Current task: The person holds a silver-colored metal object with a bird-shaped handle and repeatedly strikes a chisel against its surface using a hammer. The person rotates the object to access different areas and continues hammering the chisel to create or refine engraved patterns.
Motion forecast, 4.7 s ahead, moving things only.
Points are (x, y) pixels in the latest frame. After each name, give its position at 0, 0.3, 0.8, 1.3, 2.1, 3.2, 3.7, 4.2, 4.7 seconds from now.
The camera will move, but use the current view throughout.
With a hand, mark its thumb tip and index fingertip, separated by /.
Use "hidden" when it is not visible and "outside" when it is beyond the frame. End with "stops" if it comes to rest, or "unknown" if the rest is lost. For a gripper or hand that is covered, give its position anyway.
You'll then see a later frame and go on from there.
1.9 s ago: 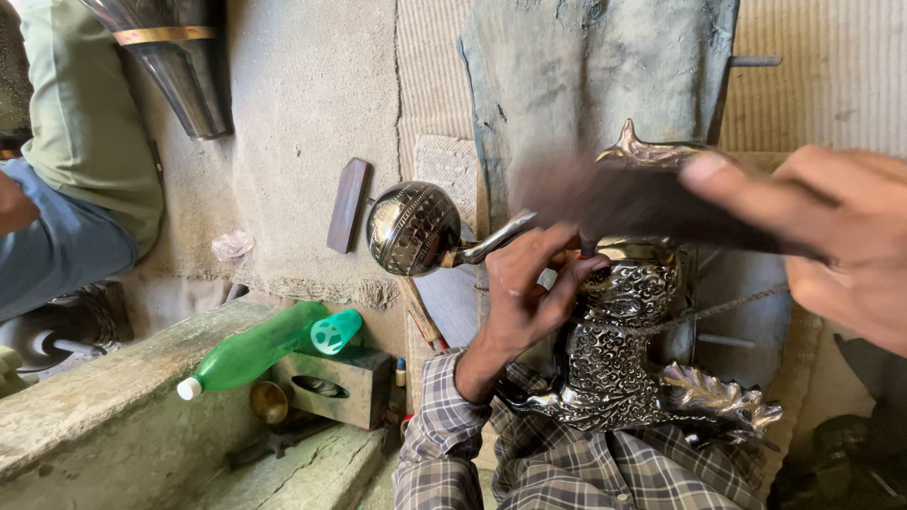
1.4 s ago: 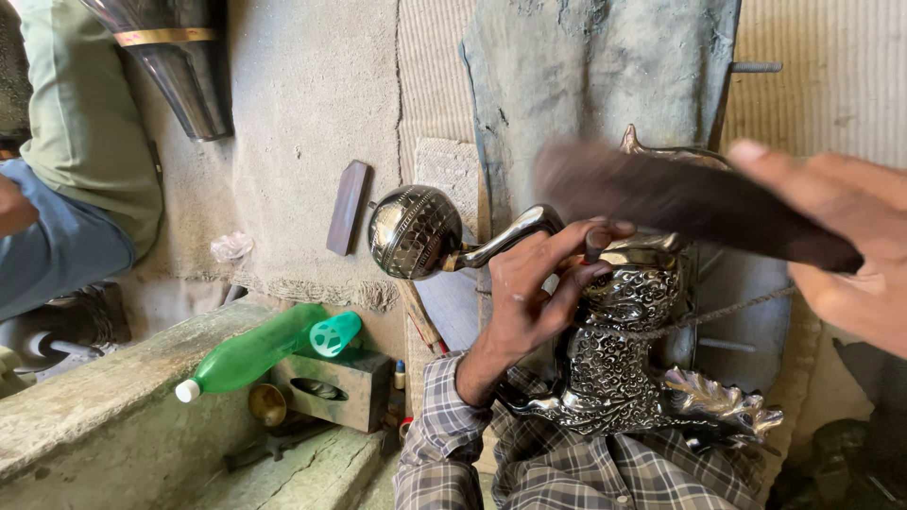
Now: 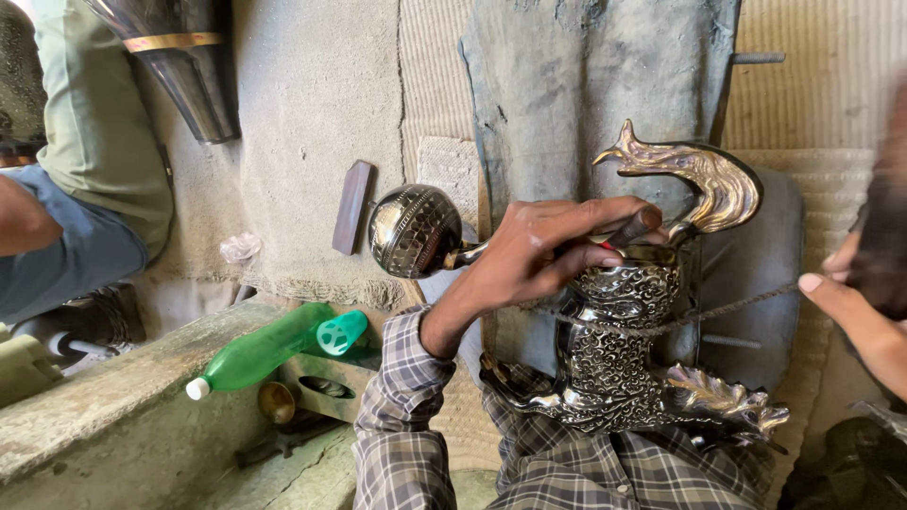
dark wooden mallet: (887, 227) (860, 178) (881, 284) (764, 203) (738, 219) (782, 192) (691, 186) (625, 166) (659, 169)
small metal chisel: (631, 231) (634, 234) (633, 227) (629, 225) (611, 235) (619, 229) (548, 232) (572, 237) (566, 226)
left hand: (611, 262)/(639, 202) (612, 259)/(645, 208) (618, 255)/(644, 195) (619, 259)/(639, 200) (615, 261)/(630, 205) (612, 248)/(627, 200) (579, 244)/(532, 211) (595, 242)/(550, 210) (592, 244)/(558, 205)
right hand: (803, 271)/(828, 266) (789, 272)/(813, 266) (815, 264)/(845, 253) (813, 253)/(824, 176) (826, 271)/(809, 218) (822, 261)/(839, 173) (843, 189)/(730, 140) (749, 147)/(612, 116) (829, 185)/(658, 147)

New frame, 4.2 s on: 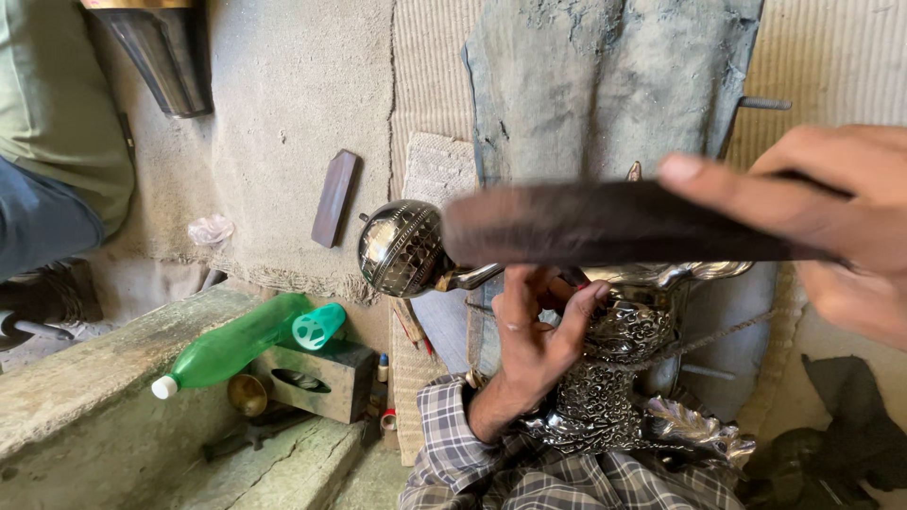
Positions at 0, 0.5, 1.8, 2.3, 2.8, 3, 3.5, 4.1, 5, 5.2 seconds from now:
dark wooden mallet: (638, 224) (663, 214) (674, 237) (712, 192) (872, 334) (863, 387) (653, 290) (581, 250) (606, 274) (612, 277)
small metal chisel: (572, 278) (569, 268) (570, 284) (520, 267) (539, 285) (536, 287) (543, 313) (538, 304) hidden hidden
left hand: (595, 284)/(553, 250) (592, 286)/(563, 248) (591, 290)/(558, 243) (546, 279)/(512, 246) (560, 301)/(532, 260) (561, 304)/(527, 269) (560, 310)/(523, 289) stops
right hand: (760, 216)/(634, 181) (825, 251)/(665, 195) (794, 240)/(684, 189) (825, 250)/(767, 169) (785, 400)/(792, 383) (802, 417)/(806, 398) (752, 341)/(756, 273) (734, 288)/(699, 238) (742, 292)/(619, 247) (743, 286)/(620, 247)

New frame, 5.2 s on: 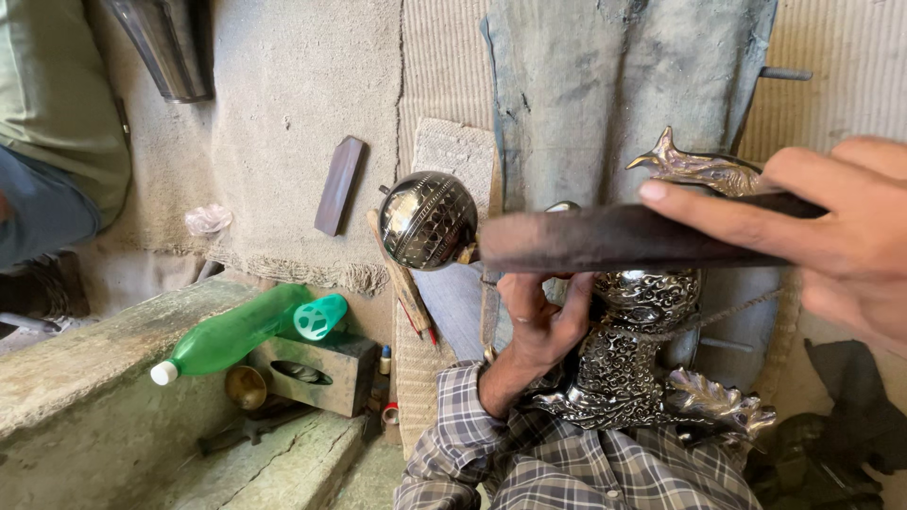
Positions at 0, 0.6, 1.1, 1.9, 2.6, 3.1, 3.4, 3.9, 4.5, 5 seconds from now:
dark wooden mallet: (645, 237) (656, 239) (862, 234) (846, 366) (836, 456) (774, 390) (849, 430) (789, 374) (805, 374) (868, 368)
small metal chisel: hidden hidden (546, 233) (668, 315) (663, 319) (655, 313) (664, 320) (658, 314) (677, 308) (671, 280)
left hand: (590, 268)/(553, 251) (591, 270)/(550, 255) (555, 255)/(543, 210) (624, 312)/(699, 315) (622, 315)/(693, 321) (620, 316)/(696, 322) (618, 321)/(693, 326) (619, 314)/(691, 322) (633, 310)/(705, 313) (629, 283)/(689, 270)
right hand: (778, 243)/(658, 201) (803, 243)/(671, 206) (788, 270)/(825, 244) (815, 435)/(817, 443) (791, 408)/(801, 413) (793, 401)/(805, 404) (794, 393)/(808, 395) (794, 391)/(809, 391) (797, 391)/(811, 389) (805, 380)/(828, 376)

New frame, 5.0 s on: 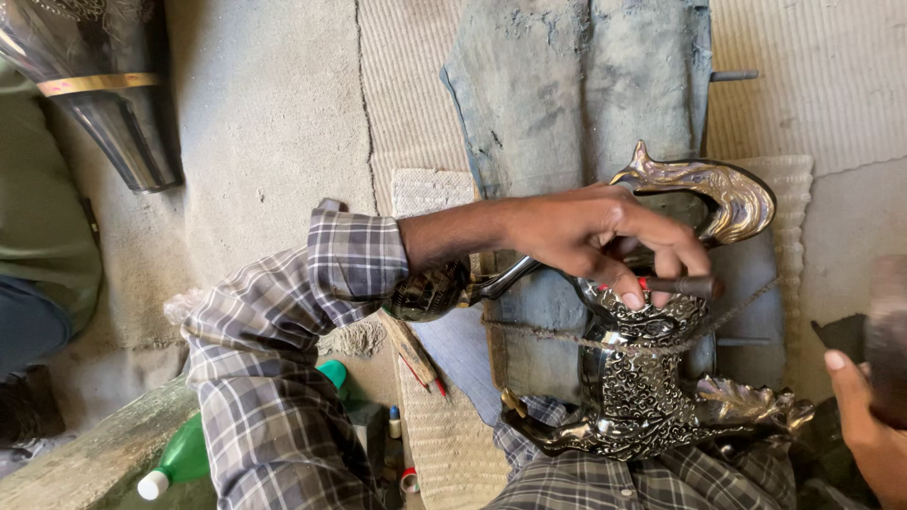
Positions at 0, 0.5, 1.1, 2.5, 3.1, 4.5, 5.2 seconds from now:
dark wooden mallet: (887, 340) (797, 338) (806, 324) (804, 314) (847, 289) (804, 271) (790, 284)
small metal chisel: (680, 286) (661, 292) (658, 295) (676, 287) (664, 253) (661, 265) (651, 269)
left hand: (639, 297)/(696, 273) (640, 308)/(706, 285) (635, 313)/(702, 297) (657, 298)/(726, 276) (637, 273)/(699, 227) (629, 281)/(687, 246) (629, 257)/(681, 237)
right hand: (829, 365)/(850, 356) (838, 367)/(845, 356) (831, 355)/(836, 349) (823, 349)/(830, 351) (810, 332)/(809, 330) (814, 307)/(827, 319) (829, 315)/(828, 309)

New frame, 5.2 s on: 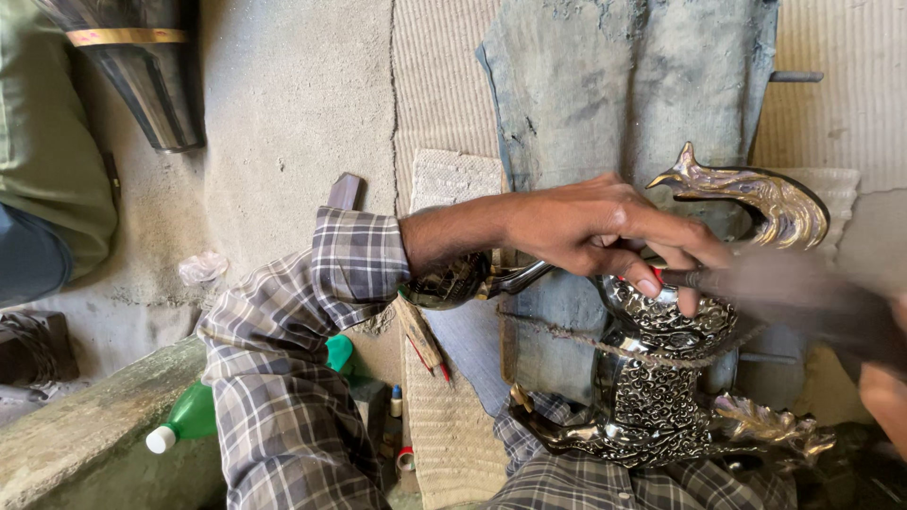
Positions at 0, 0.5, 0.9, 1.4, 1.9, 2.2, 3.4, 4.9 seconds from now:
dark wooden mallet: (819, 305) (793, 289) (764, 272) (708, 239) (703, 204) (697, 223) (712, 231) outside
small metal chisel: (687, 279) (600, 220) (598, 253) (590, 246) (581, 239) (584, 248) hidden (499, 378)
thin rope loop: (662, 363) (662, 363) (662, 363) (662, 363) (662, 363) (662, 363) (662, 363) (696, 360)
left hand: (664, 264)/(725, 248) (595, 240)/(607, 199) (606, 254)/(599, 238) (582, 252)/(570, 237) (596, 250)/(578, 230) (594, 244)/(575, 231) (582, 250)/(590, 237) (526, 371)/(534, 356)
right hand: (857, 341)/(857, 334) (856, 317)/(852, 296) unknown

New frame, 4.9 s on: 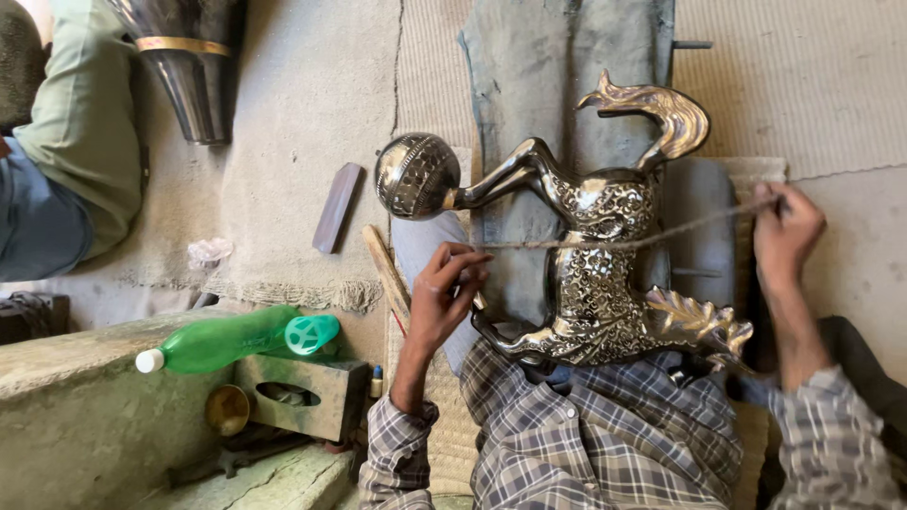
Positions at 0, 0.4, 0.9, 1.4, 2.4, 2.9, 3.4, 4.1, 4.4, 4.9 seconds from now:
engraved metal horse statue: (601, 252) (601, 252) (601, 252) (602, 255) (568, 342) (567, 353) stops
small metal chisel: (462, 276) (486, 264) (418, 326) (473, 339) (429, 281) (428, 284) (449, 273) (450, 197) (457, 205) (525, 174)
thin rope loop: (624, 244) (670, 205) (566, 171) (578, 192) (601, 292) (622, 277) (614, 268) (637, 209) (638, 210) (666, 219)
left hand: (486, 274)/(491, 253) (488, 267)/(506, 245) (435, 307)/(437, 318) (492, 336)/(500, 348) (444, 268)/(450, 296) (444, 274)/(444, 301) (466, 265)/(462, 289) (474, 191)/(458, 203) (477, 205)/(464, 199) (520, 195)/(526, 173)
right hand: (752, 150)/(750, 153) (809, 46)/(803, 26) (660, 88)/(665, 85) (642, 88)/(629, 83) (733, 322)/(730, 308) (768, 293)/(764, 280) (735, 322)/(733, 299) (780, 172)/(779, 166) (787, 128)/(802, 111) (792, 287)/(819, 261)

